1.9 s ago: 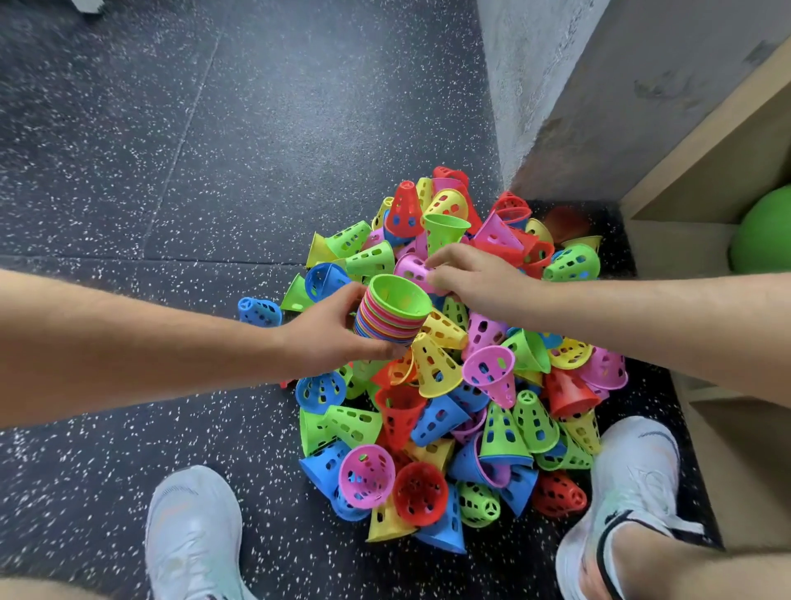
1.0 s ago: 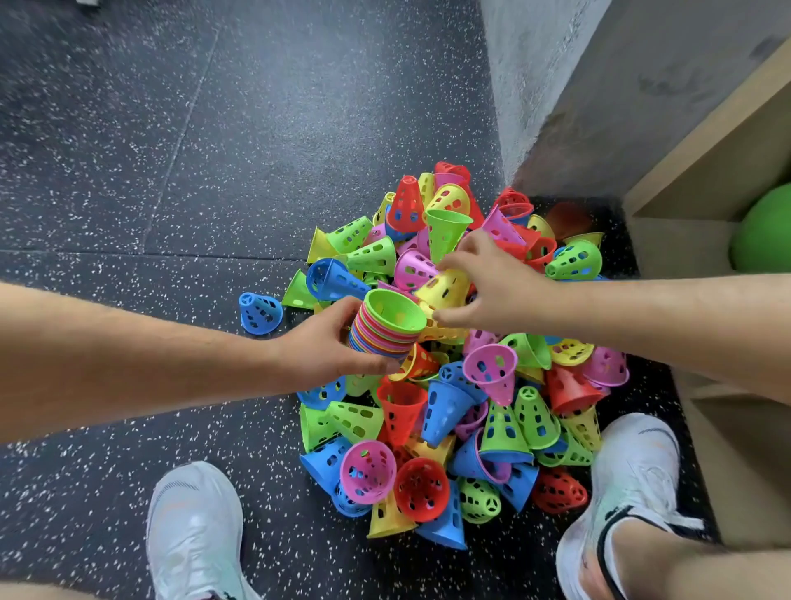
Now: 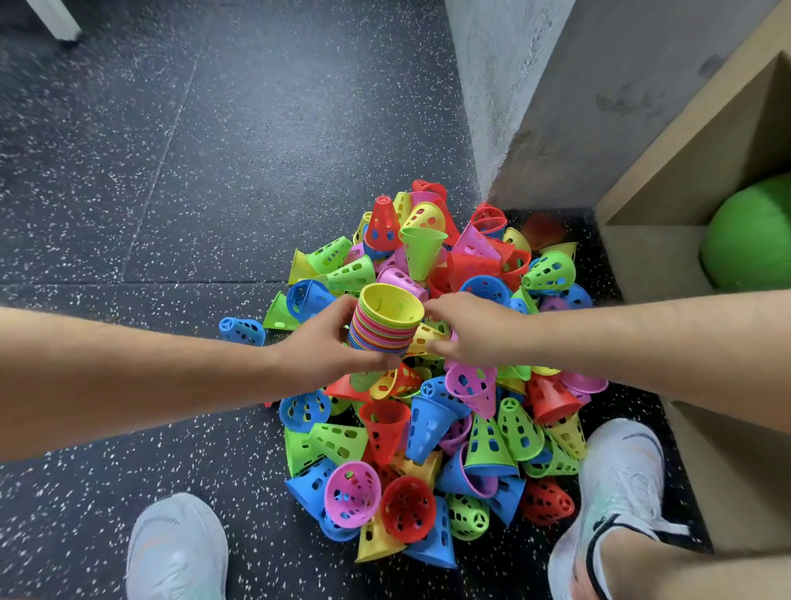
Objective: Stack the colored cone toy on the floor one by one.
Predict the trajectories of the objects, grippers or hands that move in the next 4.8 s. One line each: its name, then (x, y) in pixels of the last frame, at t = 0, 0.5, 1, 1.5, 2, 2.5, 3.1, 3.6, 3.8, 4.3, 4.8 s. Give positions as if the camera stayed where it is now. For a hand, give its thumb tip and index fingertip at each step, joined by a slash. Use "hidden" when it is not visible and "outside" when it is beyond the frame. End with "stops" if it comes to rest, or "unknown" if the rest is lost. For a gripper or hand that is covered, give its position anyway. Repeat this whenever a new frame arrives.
stack of multicolored cones: (383, 324) (367, 318) (366, 309) (375, 328) (331, 366) (425, 387) (432, 351) (421, 331) (427, 317) (421, 314) (391, 298)
yellow perforated cone: (391, 306) (369, 297) (367, 290) hidden hidden hidden hidden hidden hidden hidden hidden
yellow perforated cone: (428, 339) (398, 330) (416, 290) (375, 331) (318, 398) (459, 418) hidden hidden hidden hidden hidden
pink perforated cone: (473, 385) (473, 385) (473, 385) (473, 385) (473, 385) (474, 392) (445, 310) (431, 311) (436, 301) (428, 298) hidden
blue perforated cone: (486, 291) (486, 291) (486, 291) (486, 291) (486, 291) (486, 291) (483, 296) (481, 300) (481, 298) (484, 263) (401, 274)
left hand: (400, 365)/(379, 314) (384, 361)/(365, 310) (380, 351)/(363, 302) (396, 377)/(371, 315) (350, 424)/(329, 351) (429, 442)/(420, 371) (450, 402)/(428, 339) (428, 376)/(415, 322) (429, 360)/(421, 312) (427, 357)/(414, 307) (408, 338)/(388, 292)
right hand: (423, 343)/(419, 313) (414, 353)/(402, 317) (436, 323)/(429, 271) (384, 301)/(402, 280) (406, 351)/(400, 339) (500, 400)/(499, 399) (477, 316)/(464, 305) (496, 295)/(485, 286) (495, 298)/(490, 283) (466, 287)/(493, 256) (401, 269)/(408, 261)

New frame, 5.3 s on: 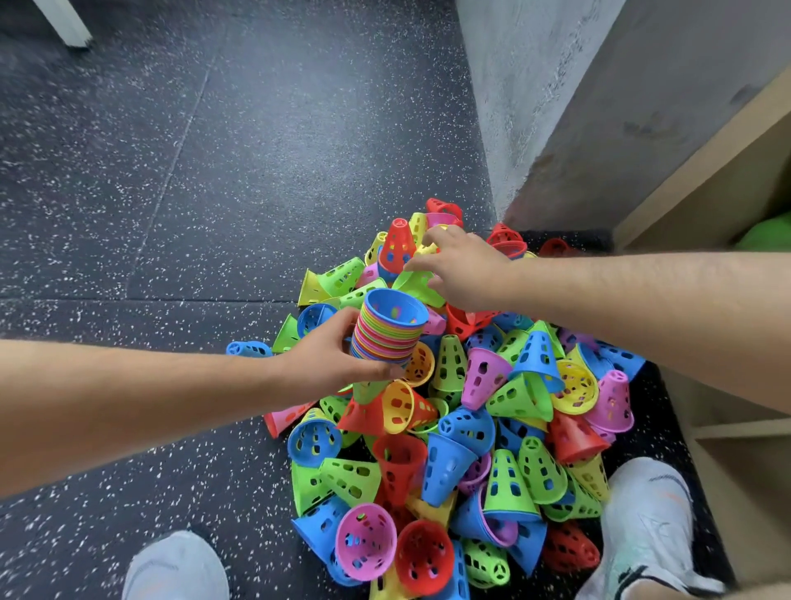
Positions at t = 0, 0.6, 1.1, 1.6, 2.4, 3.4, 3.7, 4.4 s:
stack of multicolored cones: (387, 333) (358, 318) (263, 337) (171, 407) (206, 426) (211, 421) stops
blue perforated cone: (397, 308) (367, 292) hidden hidden hidden hidden hidden hidden
green perforated cone: (419, 283) (394, 263) (254, 308) (165, 386) (211, 411) hidden hidden hidden
blue perforated cone: (250, 350) (250, 350) (250, 350) (250, 350) (226, 378) (226, 402) stops
nested red and pink cones: (287, 418) (287, 418) (287, 418) (287, 418) (287, 418) (281, 406) (280, 406) (258, 334)
left hand: (400, 377)/(382, 327) (376, 369)/(355, 317) (287, 379)/(269, 336) (210, 437)/(173, 403) (226, 455)/(204, 399) stops
right hand: (427, 279)/(403, 261) (396, 235)/(394, 235) (275, 334)/(268, 327) (244, 354)/(220, 341) (216, 402)/(219, 357) (250, 418)/(245, 395) (249, 426)/(255, 398) (203, 365)/(256, 318)

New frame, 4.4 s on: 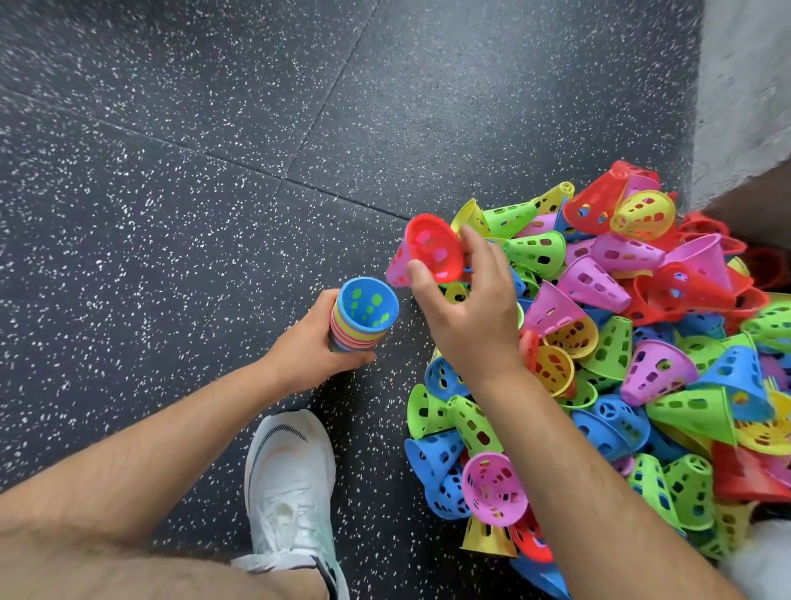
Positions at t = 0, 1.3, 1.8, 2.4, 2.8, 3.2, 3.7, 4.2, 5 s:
stack of multicolored cones: (361, 318) (369, 303) (377, 297) (436, 281) (440, 282) (433, 279) (407, 276) stops
nested red and pink cones: (426, 251) (378, 287) hidden hidden hidden hidden hidden hidden hidden
green perforated cone: hidden (417, 238) (392, 273) (447, 263) (453, 266) hidden hidden hidden hidden
blue perforated cone: (496, 265) (496, 265) (496, 265) (490, 255) (543, 224) (473, 248) (427, 250) (426, 251) hidden
blue perforated cone: hidden hidden hidden hidden (468, 249) (461, 254) (453, 261) (481, 225) (430, 255)
left hand: (373, 359)/(356, 300) (380, 346)/(363, 293) (387, 341)/(379, 291) (439, 326)/(436, 271) (443, 326)/(436, 272) (443, 322)/(432, 271) (415, 321)/(404, 273) (416, 321)/(403, 269) (418, 319)/(408, 267)
right hand: (418, 262)/(460, 232) (436, 254)/(432, 253) (404, 300)/(402, 280) (496, 275)/(488, 264) (555, 232)/(554, 228) (465, 276)/(472, 267) (461, 281)/(456, 280) (461, 242)/(494, 223) (452, 245)/(453, 228)

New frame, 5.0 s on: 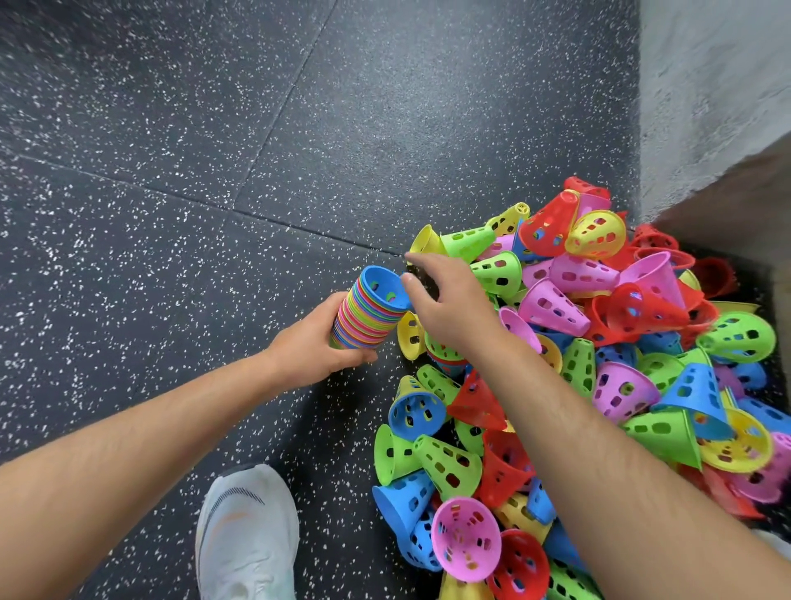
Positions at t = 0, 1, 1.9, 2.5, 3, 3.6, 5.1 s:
yellow perforated cone: (426, 242) (423, 253) (391, 304) (387, 300) hidden hidden hidden
yellow perforated cone: (412, 335) (412, 335) (413, 337) (447, 268) (406, 278) (386, 292) hidden
nested green, red and blue cones: (445, 351) (445, 351) (445, 351) (445, 351) (445, 351) (427, 333) (395, 317)
left hand: (377, 359)/(365, 301) (375, 363)/(363, 303) (373, 371)/(366, 309) (373, 370)/(364, 310) (376, 369)/(367, 307) (373, 369)/(363, 307) (371, 380)/(366, 315)
right hand: (407, 278)/(407, 260) (456, 265)/(450, 255) (411, 332)/(417, 318) (461, 305)/(469, 272) (445, 280)/(431, 269) (428, 335)/(423, 306) (421, 407)/(404, 391)

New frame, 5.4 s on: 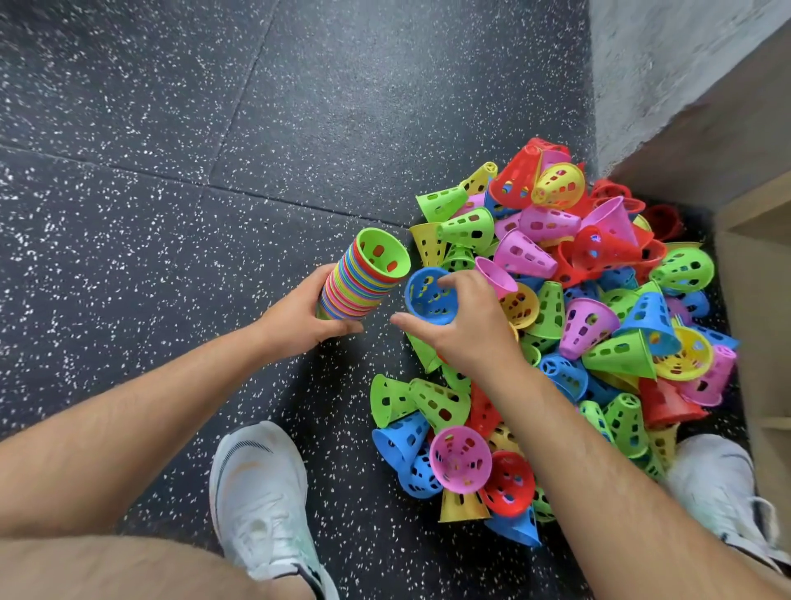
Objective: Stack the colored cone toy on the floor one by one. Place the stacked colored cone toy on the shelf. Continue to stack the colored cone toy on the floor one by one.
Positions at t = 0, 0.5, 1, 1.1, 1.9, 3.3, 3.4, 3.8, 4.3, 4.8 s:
stack of multicolored cones: (362, 276) (360, 279) (363, 257) (373, 216) hidden hidden hidden hidden hidden hidden
nested blue and yellow cones: (431, 297) (386, 257) (395, 229) (410, 181) hidden hidden hidden hidden hidden hidden
left hand: (362, 331)/(350, 274) (358, 331)/(352, 276) (347, 315)/(340, 280) (351, 284)/(345, 244) unknown
right hand: (397, 315)/(436, 287) (363, 269)/(390, 223) (368, 253)/(385, 198) (384, 204)/(395, 136) unknown

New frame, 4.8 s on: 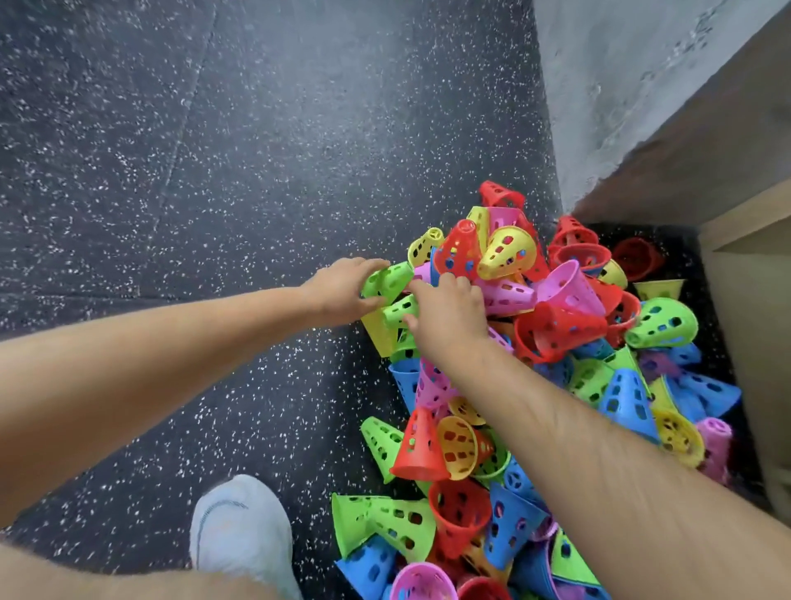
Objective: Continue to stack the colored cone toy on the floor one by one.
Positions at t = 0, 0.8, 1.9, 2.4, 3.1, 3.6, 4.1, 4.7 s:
green perforated cone: (388, 282) (321, 320) (321, 361) (330, 369) (350, 382) (334, 372) (319, 361) (330, 385)
green perforated cone: (400, 312) (390, 319) (325, 347) (332, 352) hidden hidden hidden hidden
yellow perforated cone: (379, 332) (379, 332) (375, 330) (348, 300) (354, 356) (337, 350) (323, 340) hidden
green perforated cone: (407, 345) (407, 345) (407, 345) (407, 345) (382, 332) (361, 286) (370, 287) (335, 354)
left hand: (384, 301)/(384, 264) (323, 320)/(294, 294) (338, 378)/(313, 329) (349, 384)/(319, 336) (362, 397)/(349, 351) (347, 388)/(331, 345) (334, 377)/(314, 329) (342, 403)/(329, 359)
right hand: (410, 309)/(415, 289) (416, 310)/(410, 310) (371, 320)/(369, 298) (366, 305)/(362, 298) (399, 368)/(397, 339) (392, 346)/(353, 309) (388, 298)/(380, 292) (373, 377)/(364, 358)

